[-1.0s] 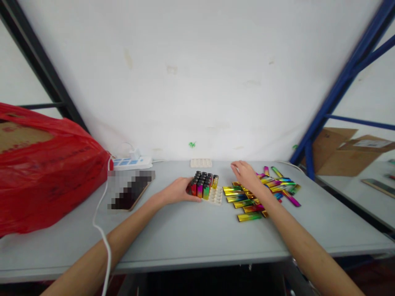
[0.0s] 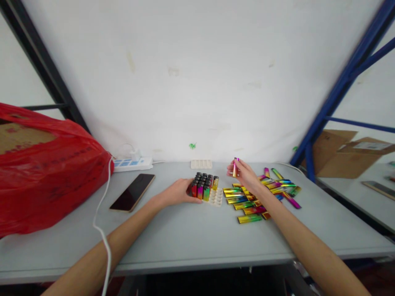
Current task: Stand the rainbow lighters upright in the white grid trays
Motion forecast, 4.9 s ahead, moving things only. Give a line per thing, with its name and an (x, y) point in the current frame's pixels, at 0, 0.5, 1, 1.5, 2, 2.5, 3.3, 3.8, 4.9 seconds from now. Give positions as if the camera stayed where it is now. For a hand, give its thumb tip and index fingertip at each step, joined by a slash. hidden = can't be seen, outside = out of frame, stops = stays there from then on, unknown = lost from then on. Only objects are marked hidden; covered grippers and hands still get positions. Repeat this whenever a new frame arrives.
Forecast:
magenta-gold rainbow lighter: (236, 167) (232, 174) (223, 173) (216, 185) (216, 186) (215, 184) (215, 184) (215, 184) hidden
magenta-gold rainbow lighter: (267, 173) (267, 173) (267, 173) (267, 173) (267, 173) (264, 170) (245, 164) (234, 172) (215, 188)
right hand: (234, 160)/(231, 165) (224, 170)/(233, 180) (218, 172)/(222, 181) (212, 183)/(221, 188) (217, 179)/(224, 186) (259, 171)/(261, 173) (240, 159)/(240, 160) (224, 168)/(232, 179) (212, 188)/(223, 194)

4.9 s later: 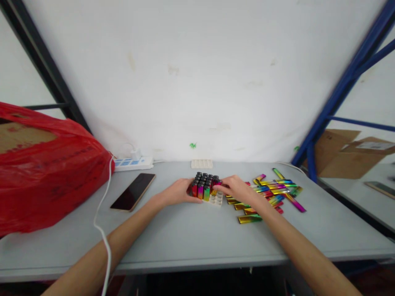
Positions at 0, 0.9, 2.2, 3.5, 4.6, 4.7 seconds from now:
green-gold rainbow lighter: (278, 173) (276, 171) (229, 173) (215, 190) stops
right hand: (213, 187)/(223, 194) (279, 173)/(278, 170) (221, 170)/(229, 183) (211, 193)/(217, 191) (263, 176)/(255, 174) (263, 178)/(254, 175)

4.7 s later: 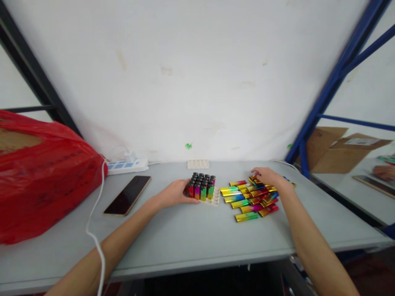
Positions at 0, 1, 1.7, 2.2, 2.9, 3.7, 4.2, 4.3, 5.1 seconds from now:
pink-gold rainbow lighter: (255, 176) (236, 166) (229, 174) (220, 177) (210, 194) stops
red-gold rainbow lighter: hidden hidden hidden hidden hidden (246, 178) (234, 166) (232, 167) (230, 174)
right hand: (258, 176)/(250, 173) (235, 159)/(235, 166) (219, 171)/(227, 182) (215, 178)/(219, 184) (207, 194)/(210, 189) (241, 183)/(239, 182) (234, 168)/(235, 168) (232, 165)/(234, 167) (221, 170)/(232, 180)

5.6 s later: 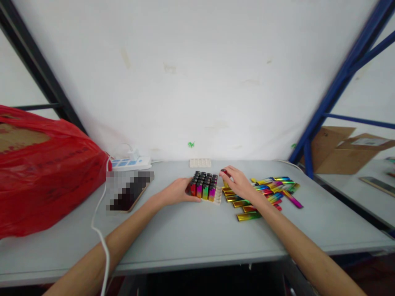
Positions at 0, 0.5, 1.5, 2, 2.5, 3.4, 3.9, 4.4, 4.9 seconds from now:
red-gold rainbow lighter: (226, 173) (221, 182) (220, 183) (220, 183) (220, 183) hidden hidden hidden hidden
green-gold rainbow lighter: hidden hidden (233, 171) (235, 163) (234, 172) (221, 185) stops
right hand: (220, 172)/(223, 179) (217, 180)/(223, 185) (230, 170)/(233, 170) (229, 163)/(229, 168) (225, 168)/(232, 179) (216, 184)/(219, 182) (215, 186)/(223, 185) (224, 180)/(231, 183) (233, 189)/(234, 188)

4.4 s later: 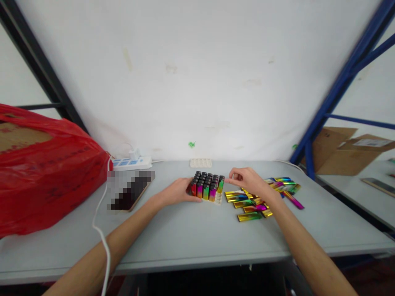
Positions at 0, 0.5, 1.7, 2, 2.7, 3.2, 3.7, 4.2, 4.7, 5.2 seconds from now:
silver-gold rainbow lighter: (233, 194) (230, 189) (232, 170) (230, 168) (219, 185) stops
blue-gold rainbow lighter: hidden (236, 200) (236, 200) (236, 200) (236, 200) (236, 200) (236, 199) (230, 181) (232, 170) (239, 171)
right hand: (225, 180)/(231, 183) (234, 189)/(235, 188) (226, 167)/(233, 181) (225, 167)/(229, 178) (217, 183)/(216, 181) (216, 185)/(217, 183) (237, 197)/(236, 192) (232, 182)/(232, 180) (236, 167)/(236, 161) (234, 164)/(234, 163)

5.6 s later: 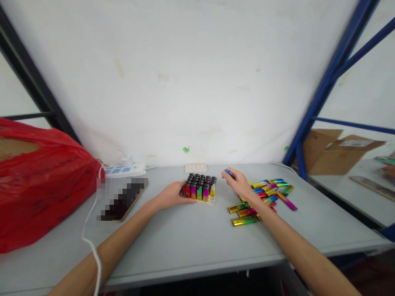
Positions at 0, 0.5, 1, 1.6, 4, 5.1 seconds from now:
blue-gold rainbow lighter: (230, 174) (229, 175) (217, 191) (212, 192) (212, 191) hidden
right hand: (221, 171)/(225, 178) (221, 173)/(225, 181) (213, 187)/(214, 187) (209, 191)/(207, 184) unknown

